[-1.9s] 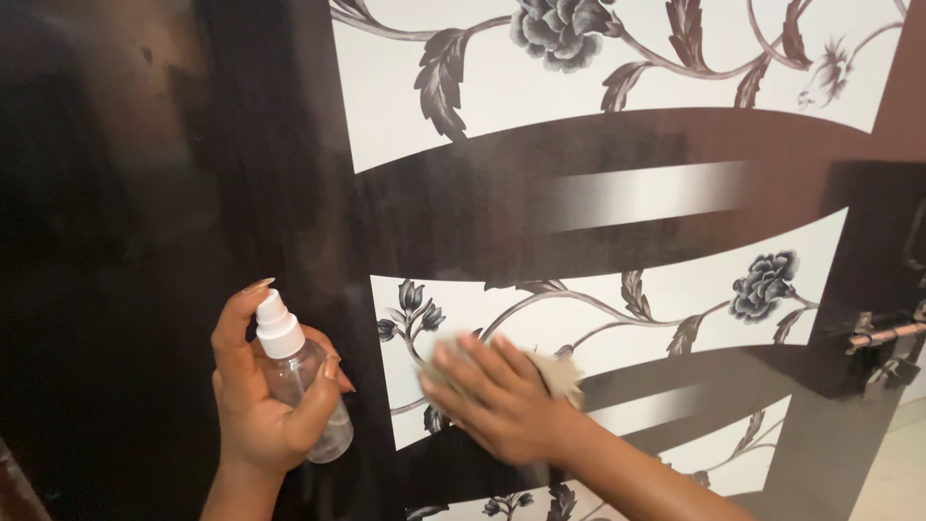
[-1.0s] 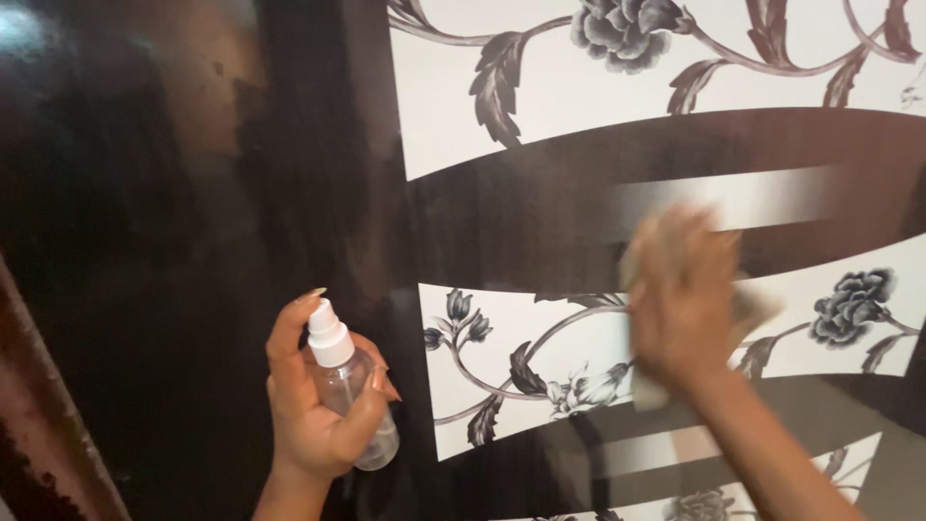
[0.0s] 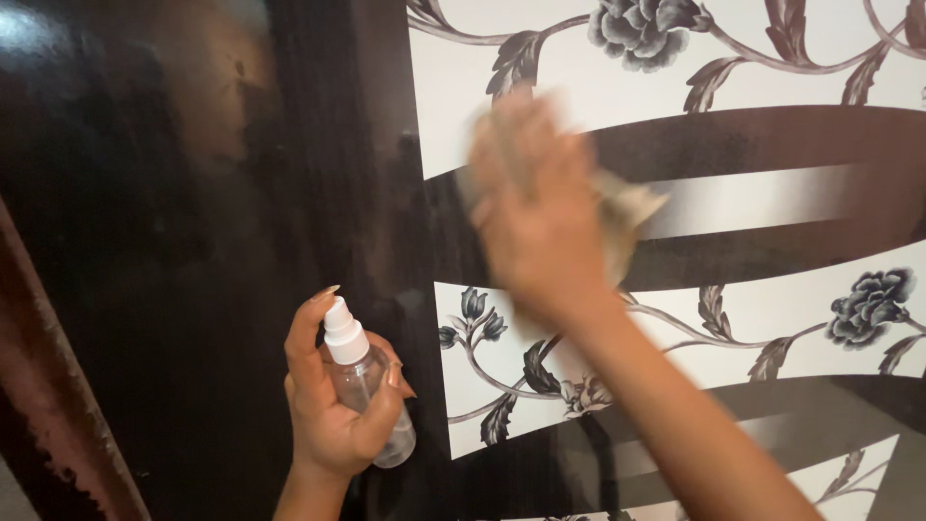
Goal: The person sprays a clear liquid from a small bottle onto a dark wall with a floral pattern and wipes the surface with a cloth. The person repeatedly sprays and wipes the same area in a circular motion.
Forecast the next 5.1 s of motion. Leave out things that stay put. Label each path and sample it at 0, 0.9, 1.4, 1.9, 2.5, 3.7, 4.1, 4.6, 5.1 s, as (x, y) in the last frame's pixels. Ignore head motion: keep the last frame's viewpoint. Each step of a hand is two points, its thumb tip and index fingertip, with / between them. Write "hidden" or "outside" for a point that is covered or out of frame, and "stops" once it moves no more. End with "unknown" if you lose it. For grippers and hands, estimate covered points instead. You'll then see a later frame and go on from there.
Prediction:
small clear spray bottle: (366, 384) (365, 378) (360, 379) (362, 376) (361, 380) (375, 375) (383, 385) (418, 387) (422, 378)
beige cleaning cloth: (561, 220) (558, 393) (693, 205) (781, 288) (686, 383) (672, 397) (676, 397) (622, 323) (698, 246)
left hand: (388, 365)/(333, 290) (388, 362)/(329, 285) (385, 365)/(318, 287) (383, 361)/(321, 281) (382, 365)/(321, 287) (399, 350)/(338, 270) (407, 358)/(347, 279) (447, 374)/(407, 288) (447, 363)/(403, 285)
right hand: (502, 205)/(499, 137) (507, 419)/(472, 384) (648, 163)/(680, 94) (733, 256)/(751, 200) (623, 391)/(602, 358) (611, 404)/(606, 349) (615, 401)/(614, 350) (570, 314)/(574, 260) (651, 200)/(692, 138)

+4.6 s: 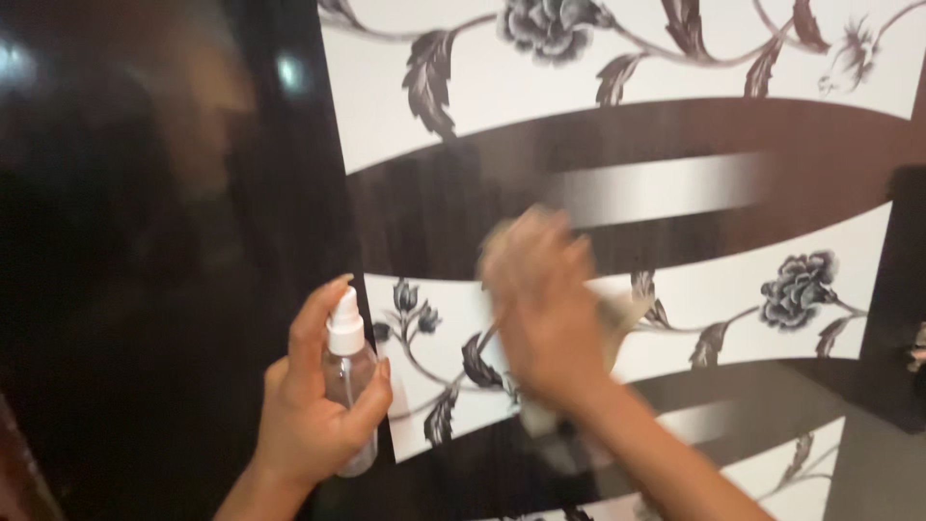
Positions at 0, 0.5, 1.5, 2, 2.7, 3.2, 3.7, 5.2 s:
small clear spray bottle: (350, 379) (355, 371) (335, 377) (320, 380) (317, 398) (324, 407) (312, 411) (368, 372)
beige cleaning cloth: (557, 311) (622, 232) (563, 385) (454, 392) (503, 411) (497, 339) (572, 228) (408, 335)
left hand: (382, 366)/(336, 284) (384, 356)/(333, 282) (360, 358)/(300, 288) (346, 363)/(279, 297) (342, 389)/(288, 316) (348, 397)/(294, 323) (333, 401)/(277, 330) (387, 353)/(320, 297)
right hand: (510, 305)/(507, 252) (576, 191)/(609, 130) (522, 394)/(489, 352) (403, 420)/(368, 379) (458, 453)/(429, 417) (453, 342)/(432, 300) (531, 195)/(536, 126) (391, 454)/(377, 335)

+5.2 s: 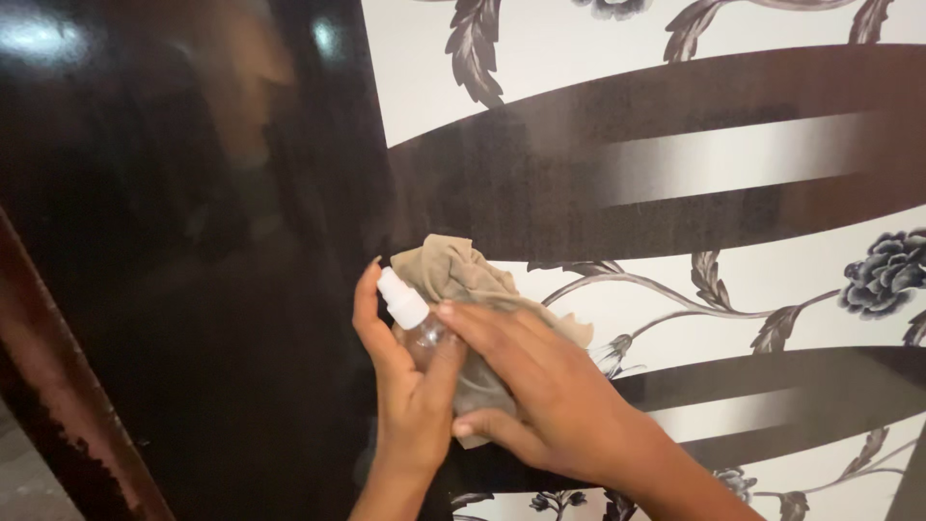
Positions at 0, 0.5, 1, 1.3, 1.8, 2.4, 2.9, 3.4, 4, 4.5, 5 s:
small clear spray bottle: (434, 347) (705, 206) (703, 223) (693, 217) (692, 216) (677, 221) (674, 232) stops
beige cleaning cloth: (477, 311) (431, 285) (266, 301) (454, 311) (377, 251) (327, 348) (409, 414) (459, 308) (428, 230) (223, 317) (433, 434)
left hand: (452, 328)/(382, 268) (485, 267)/(449, 212) (334, 271)/(240, 212) (537, 316)/(514, 244) (466, 232)/(382, 153) (411, 334)/(349, 272) (494, 435)/(489, 354) (550, 329)/(525, 236) (513, 216)/(480, 132) (280, 283)/(217, 220) (516, 432)/(513, 370)
right hand: (458, 432)/(448, 310) (669, 229)/(765, 153) (682, 249)/(768, 184) (672, 247)/(756, 176) (676, 244)/(756, 171) (659, 247)/(733, 167) (658, 258)/(735, 173) (659, 261)/(742, 171) (657, 264)/(736, 170) (659, 260)/(738, 170) (660, 262)/(735, 161)

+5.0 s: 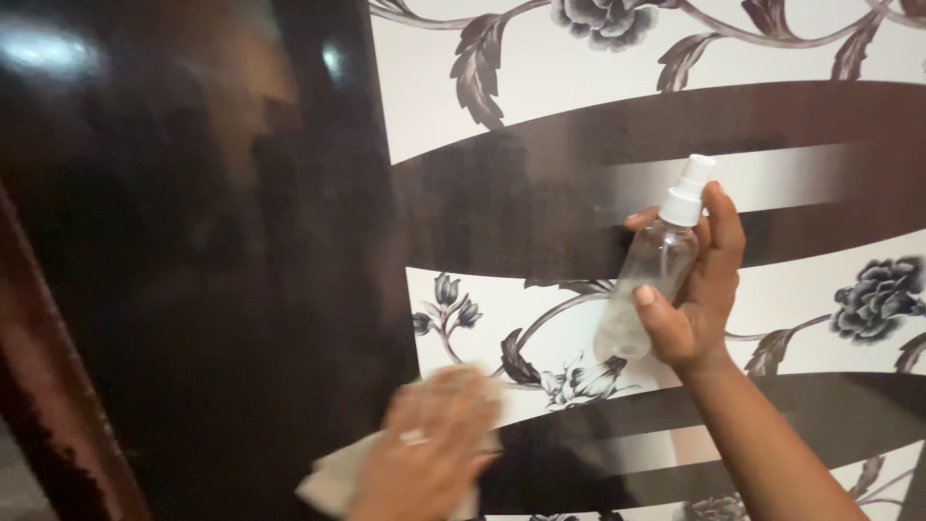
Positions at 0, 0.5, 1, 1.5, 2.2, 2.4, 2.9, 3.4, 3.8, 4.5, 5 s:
beige cleaning cloth: (408, 452) (443, 284) (334, 268) (317, 344) (276, 360) (315, 234) (262, 357) (473, 354) (333, 183) (311, 206) (254, 249)
left hand: (492, 452)/(492, 390) (528, 294)/(510, 203) (431, 271)/(371, 173) (398, 346)/(364, 262) (368, 359)/(325, 281) (407, 228)/(341, 134) (348, 362)/(299, 273) (563, 395)/(570, 292) (412, 160)/(352, 69) (381, 183)/(334, 101) (332, 224)/(272, 137)
right hand: (638, 288)/(712, 194) (636, 288)/(717, 197) (645, 286)/(728, 199) (650, 284)/(737, 206) (647, 289)/(725, 207) (639, 293)/(711, 207) (640, 293)/(711, 198) (639, 296)/(709, 200) (640, 296)/(713, 202) (638, 292)/(711, 210) (644, 294)/(727, 206)

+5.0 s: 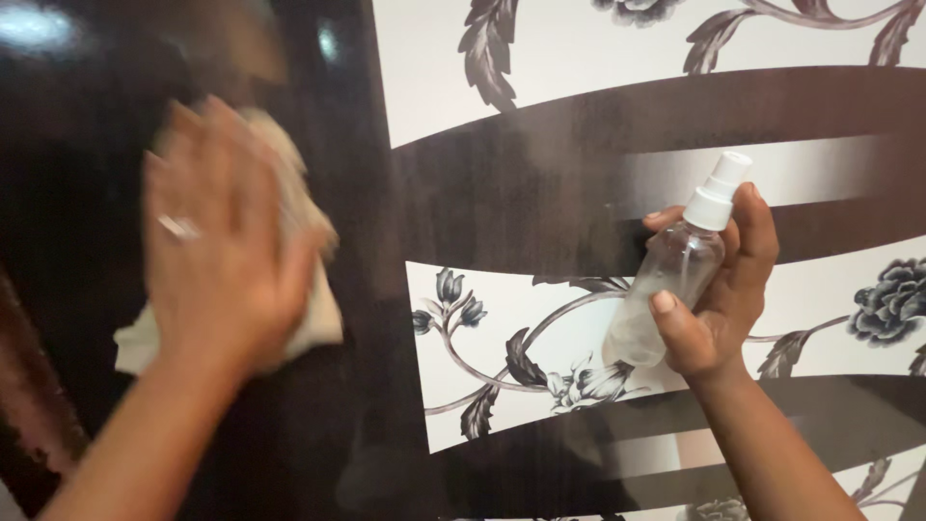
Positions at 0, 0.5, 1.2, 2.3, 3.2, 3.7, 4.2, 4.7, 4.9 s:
small clear spray bottle: (676, 265) (681, 261) (687, 261) (690, 269) (697, 271) (685, 271) (648, 343) (488, 366) (436, 368)
beige cleaning cloth: (234, 253) (389, 413) (428, 445) (361, 179) (546, 317) (342, 225) (490, 354) (529, 341) (510, 346)
left hand: (319, 224)/(250, 130) (471, 410)/(470, 338) (512, 438)/(516, 372) (430, 119)/(362, 26) (616, 305)/(607, 226) (430, 200)/(342, 107) (531, 335)/(556, 274) (489, 335)/(470, 298) (411, 331)/(413, 296)
right hand: (656, 294)/(749, 198) (660, 294)/(760, 199) (663, 295)/(760, 201) (672, 299)/(760, 200) (670, 303)/(762, 205) (665, 303)/(754, 204) (645, 372)/(713, 248) (462, 394)/(521, 307) (464, 391)/(477, 328)

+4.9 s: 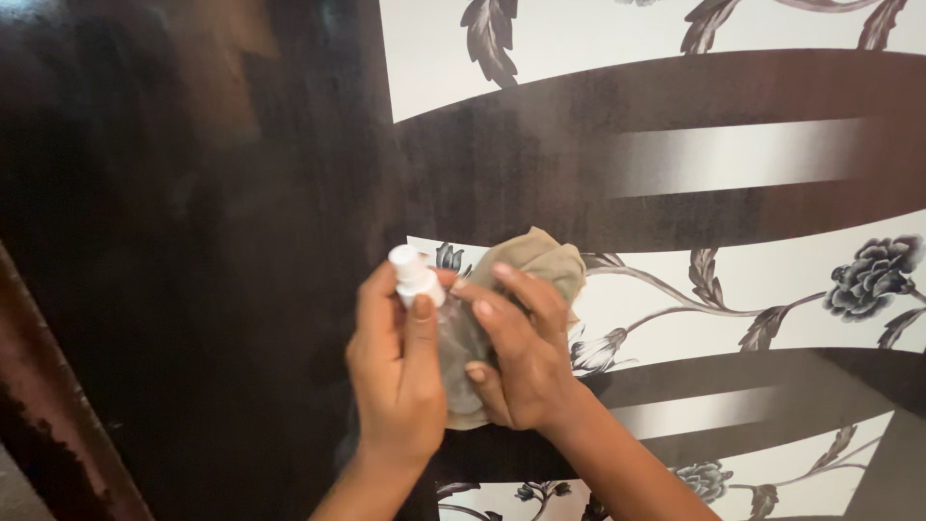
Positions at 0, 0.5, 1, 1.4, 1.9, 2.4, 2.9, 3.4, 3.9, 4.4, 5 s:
small clear spray bottle: (441, 336) (344, 341) (348, 347) (348, 349) (353, 350) (354, 348) (358, 352) (358, 344) (368, 328) (400, 325) (395, 324)
beige cleaning cloth: (514, 316) (606, 179) (627, 339) (470, 313) (617, 172) (651, 289) (498, 411) (637, 177) (605, 372) (559, 394) (553, 325)
left hand: (418, 299)/(418, 266) (342, 297)/(323, 238) (346, 303)/(332, 247) (344, 305)/(331, 252) (349, 306)/(333, 252) (348, 307)/(335, 250) (356, 308)/(347, 253) (368, 303)/(347, 238) (426, 306)/(331, 226) (420, 304)/(395, 226) (417, 294)/(391, 231)
right hand: (468, 359)/(482, 298) (581, 138)/(658, 48) (588, 327)/(618, 246) (436, 299)/(445, 218) (548, 166)/(640, 52) (598, 286)/(663, 190) (455, 432)/(438, 362) (597, 153)/(657, 64) (565, 379)/(550, 316) (514, 402)/(501, 340) (541, 309)/(538, 255)

